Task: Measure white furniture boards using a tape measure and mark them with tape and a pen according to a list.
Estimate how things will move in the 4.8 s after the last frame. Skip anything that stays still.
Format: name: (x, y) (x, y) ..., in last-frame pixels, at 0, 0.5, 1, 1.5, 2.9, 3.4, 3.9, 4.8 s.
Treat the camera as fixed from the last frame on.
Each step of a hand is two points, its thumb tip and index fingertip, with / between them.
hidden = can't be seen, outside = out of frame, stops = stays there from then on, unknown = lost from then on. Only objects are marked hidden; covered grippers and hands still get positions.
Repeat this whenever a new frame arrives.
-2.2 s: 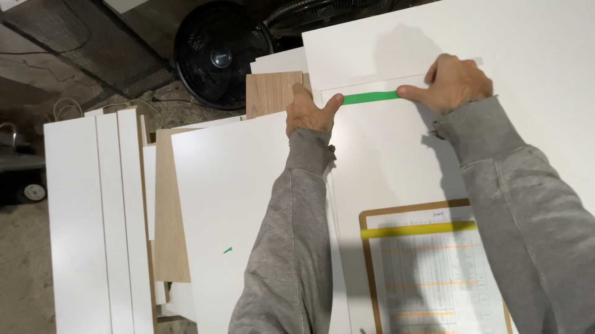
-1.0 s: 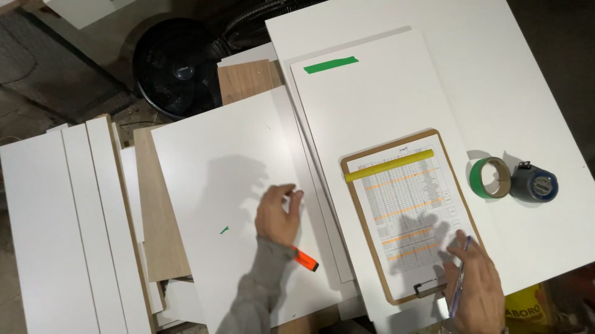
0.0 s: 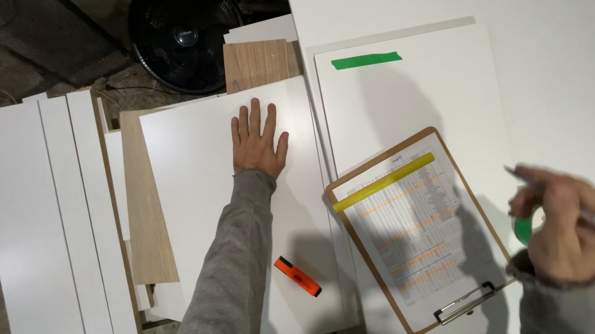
blue ballpoint pen: (553, 195) (437, 55) (400, 55) (481, 0) (399, 53) (401, 53) (403, 53) (406, 50)
right hand: (547, 193)/(526, 182) (396, 58)/(389, 56) (359, 63)/(360, 60) (472, 13)/(469, 29) (359, 62)/(358, 59) (360, 62)/(360, 59) (361, 60)/(362, 58) (364, 57)/(365, 57)

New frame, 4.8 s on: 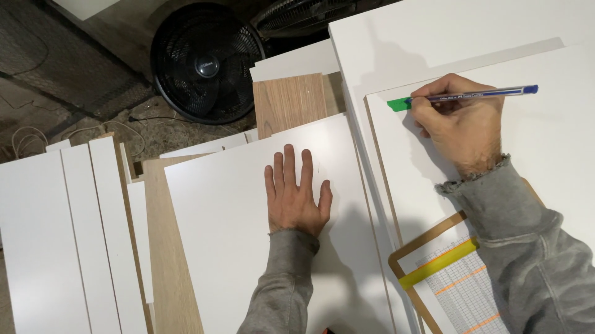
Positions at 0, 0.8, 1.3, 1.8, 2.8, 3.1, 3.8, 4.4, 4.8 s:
blue ballpoint pen: (472, 95) (475, 91) (481, 93) (482, 94) (491, 92) (491, 93) (493, 92) (500, 92) (500, 91)
right hand: (416, 102)/(417, 101) (417, 98)/(419, 99) (421, 98)/(423, 99) (421, 98)/(424, 100) (431, 91)/(432, 99) (432, 93)/(433, 98) (436, 90)/(435, 100) (441, 94)/(439, 103) (441, 92)/(439, 102)

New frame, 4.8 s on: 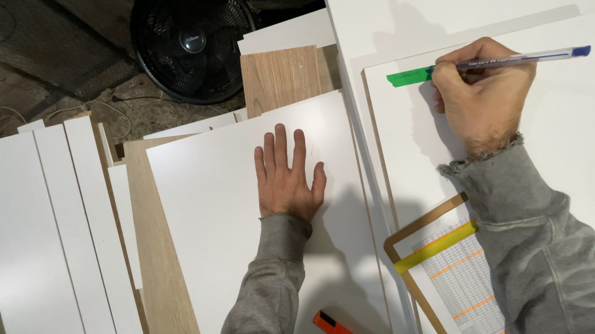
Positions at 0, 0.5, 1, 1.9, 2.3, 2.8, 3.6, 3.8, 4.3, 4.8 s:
blue ballpoint pen: (509, 60) (515, 59) (517, 60) (515, 59) (526, 62) (508, 67) (511, 72) (512, 72) (545, 56) outside
white board with green tape label: (432, 184) (432, 184) (432, 184) (424, 212) (441, 178) stops
left hand: (318, 166)/(297, 131) (318, 166)/(297, 131) (317, 166)/(296, 131) (316, 166)/(295, 132) (316, 166)/(295, 131) (315, 166)/(294, 132) (316, 166)/(294, 132) (316, 166)/(295, 132) (315, 166)/(293, 133) (302, 168)/(281, 145)
right hand: (444, 64)/(441, 75) (447, 65)/(445, 75) (450, 63)/(448, 71) (454, 58)/(452, 67) (468, 54)/(465, 64) (440, 75)/(440, 79) (440, 75)/(442, 82) (442, 74)/(442, 79) (495, 49)/(493, 53) (569, 187)/(587, 201)

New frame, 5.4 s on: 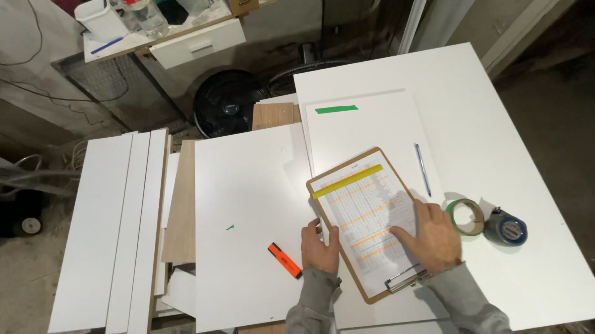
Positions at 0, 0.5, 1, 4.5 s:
left hand: (335, 229)/(319, 222) (334, 261)/(316, 259) (322, 260)/(322, 274) outside
right hand: (393, 230)/(419, 202) (394, 230)/(423, 205) (394, 243)/(426, 215) unknown

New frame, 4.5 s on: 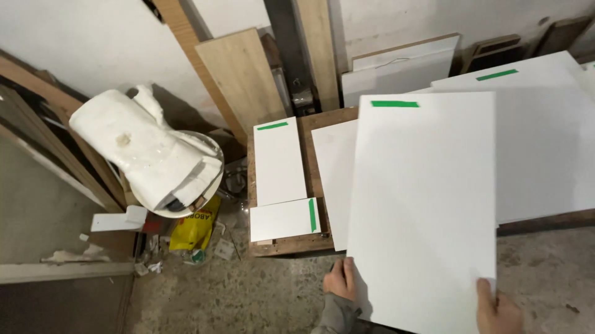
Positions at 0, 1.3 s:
left hand: (350, 262)/(352, 269) (365, 256)/(352, 239)

